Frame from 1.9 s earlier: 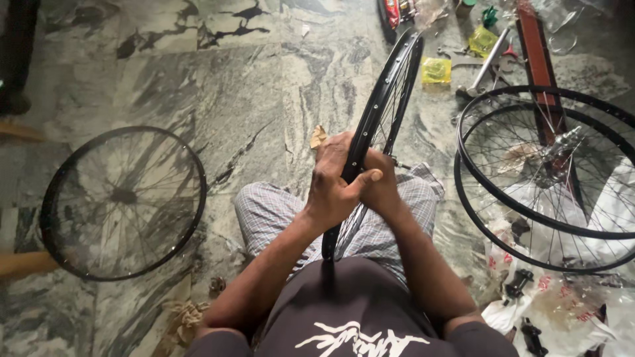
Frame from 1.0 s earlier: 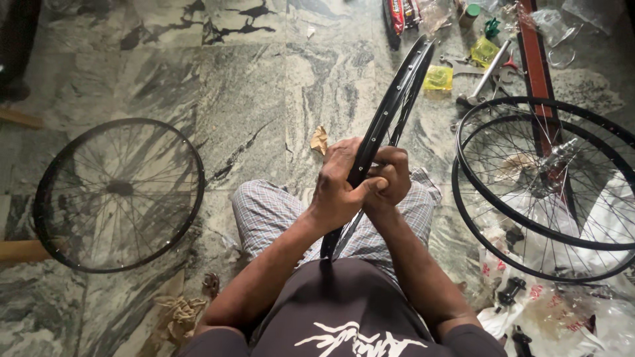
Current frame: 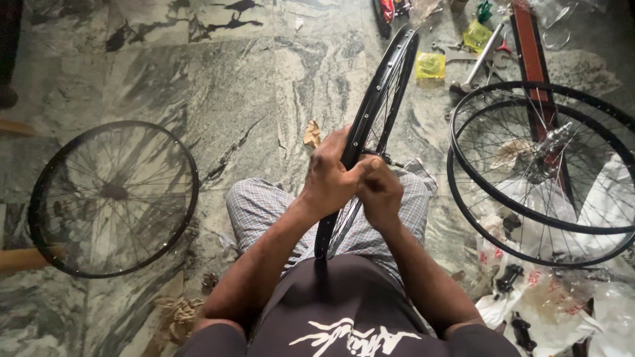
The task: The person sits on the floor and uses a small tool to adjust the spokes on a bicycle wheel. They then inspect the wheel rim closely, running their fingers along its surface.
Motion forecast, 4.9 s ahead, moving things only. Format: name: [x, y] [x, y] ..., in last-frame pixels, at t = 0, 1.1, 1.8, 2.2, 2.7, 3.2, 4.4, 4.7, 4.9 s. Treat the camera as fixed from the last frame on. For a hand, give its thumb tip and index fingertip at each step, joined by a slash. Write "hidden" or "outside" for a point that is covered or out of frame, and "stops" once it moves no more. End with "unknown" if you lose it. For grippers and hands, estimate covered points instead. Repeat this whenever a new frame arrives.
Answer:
left hand: [378, 162]/[364, 145] [381, 175]/[356, 129] [374, 173]/[356, 134] [372, 178]/[350, 134] [369, 192]/[348, 149] [373, 167]/[356, 128] [380, 174]/[355, 130] [371, 183]/[357, 149] [372, 188]/[352, 149]
right hand: [353, 177]/[360, 177] [355, 151]/[359, 143] [355, 171]/[358, 161] [340, 170]/[342, 162] [365, 162]/[368, 154] [363, 166]/[365, 152] [345, 164]/[351, 156] [365, 172]/[370, 160] [362, 163]/[365, 153]

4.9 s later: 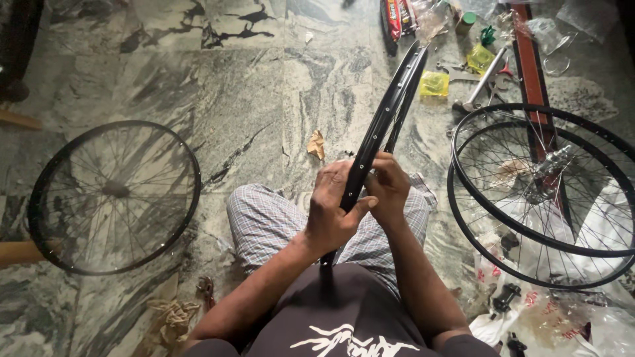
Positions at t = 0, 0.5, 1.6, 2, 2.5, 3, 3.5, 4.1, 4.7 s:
left hand: [375, 198]/[357, 160] [375, 177]/[356, 135] [379, 181]/[354, 140] [379, 184]/[357, 142] [375, 184]/[361, 154] [378, 176]/[353, 137] [381, 181]/[365, 151] [377, 186]/[361, 147] [374, 187]/[360, 149]
right hand: [366, 174]/[369, 165] [366, 182]/[366, 168] [344, 173]/[352, 167] [359, 176]/[355, 171] [376, 173]/[378, 172] [369, 172]/[362, 163] [355, 174]/[356, 171] [347, 178]/[355, 171] [358, 184]/[368, 179]

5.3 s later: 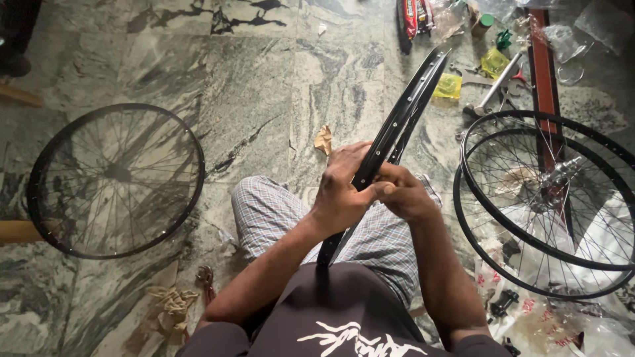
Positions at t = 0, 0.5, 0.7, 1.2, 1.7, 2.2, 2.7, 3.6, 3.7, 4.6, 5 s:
left hand: [390, 186]/[377, 151] [388, 185]/[375, 153] [385, 185]/[373, 161] [388, 177]/[367, 136] [390, 182]/[380, 151] [397, 187]/[383, 144] [395, 184]/[381, 146] [385, 179]/[375, 154] [385, 185]/[378, 152] [400, 188]/[390, 147] [410, 186]/[396, 140]
right hand: [385, 190]/[361, 176] [360, 188]/[366, 184] [375, 180]/[378, 174] [389, 170]/[367, 152] [375, 175]/[377, 165] [353, 177]/[362, 173] [387, 172]/[373, 161] [381, 173]/[384, 165] [379, 173]/[377, 164] [379, 172]/[383, 178] [383, 156]/[390, 150]

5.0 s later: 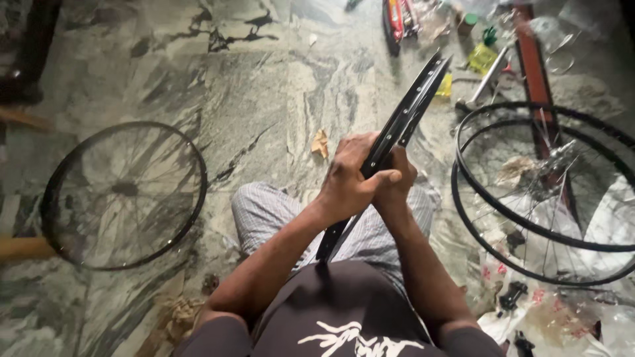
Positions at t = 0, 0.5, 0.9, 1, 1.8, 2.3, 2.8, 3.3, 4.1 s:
small metal spoke wrench: hidden hidden [376, 174] [380, 158] hidden hidden hidden hidden hidden
left hand: [399, 178]/[383, 135] [396, 183]/[382, 138] [379, 185]/[369, 154] [376, 188]/[363, 157] [387, 171]/[369, 127] [384, 169]/[367, 129] [387, 169]/[368, 130] [382, 167]/[369, 133] [384, 177]/[366, 137]
right hand: [375, 153]/[382, 147] [373, 163]/[382, 163] [371, 178]/[375, 173] [377, 171]/[384, 167] [369, 161]/[371, 156] [370, 165]/[374, 153] [368, 173]/[352, 156] [366, 170]/[369, 158] [357, 168]/[359, 163]

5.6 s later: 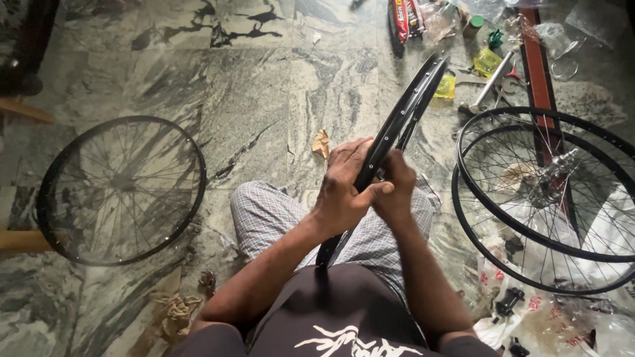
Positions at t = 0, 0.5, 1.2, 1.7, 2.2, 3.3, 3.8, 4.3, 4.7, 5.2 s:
small metal spoke wrench: hidden hidden hidden hidden [365, 179] hidden hidden hidden [385, 166] hidden
left hand: [392, 189]/[374, 141] [393, 187]/[376, 141] [391, 185]/[373, 139] [383, 177]/[371, 154] [374, 190]/[364, 150] [391, 184]/[375, 139] [392, 182]/[378, 137] [380, 197]/[367, 162] [377, 196]/[365, 161] [390, 179]/[378, 139]
right hand: [373, 165]/[380, 157] [374, 176]/[372, 164] [380, 181]/[370, 164] [352, 177]/[350, 172] [367, 175]/[367, 166] [357, 170]/[364, 158] [384, 155]/[386, 165] [367, 189]/[367, 178] [378, 172]/[384, 169] [375, 171]/[372, 159]

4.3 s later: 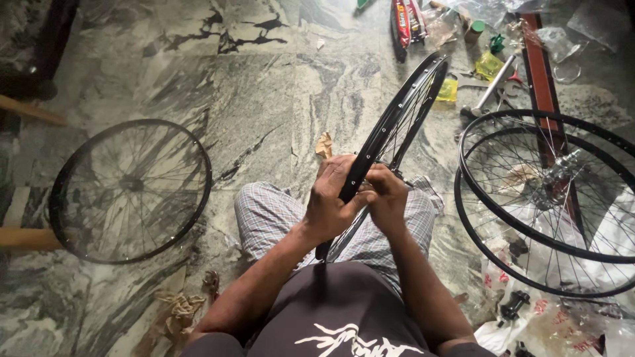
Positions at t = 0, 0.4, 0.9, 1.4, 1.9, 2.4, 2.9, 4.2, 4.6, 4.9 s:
left hand: [374, 196]/[361, 161] [371, 195]/[358, 160] [383, 177]/[371, 139] [389, 180]/[372, 141] [385, 180]/[371, 146] [377, 188]/[365, 148] [370, 161]/[352, 124] [374, 172]/[357, 139] [373, 179]/[352, 141] [370, 181]/[349, 145]
right hand: [362, 189]/[362, 178] [373, 172]/[379, 168] [369, 170]/[367, 158] [365, 157]/[373, 157] [366, 162]/[369, 160] [374, 160]/[378, 153] [360, 163]/[355, 152] [352, 172]/[356, 163] [349, 176]/[346, 161] [368, 183]/[344, 158]

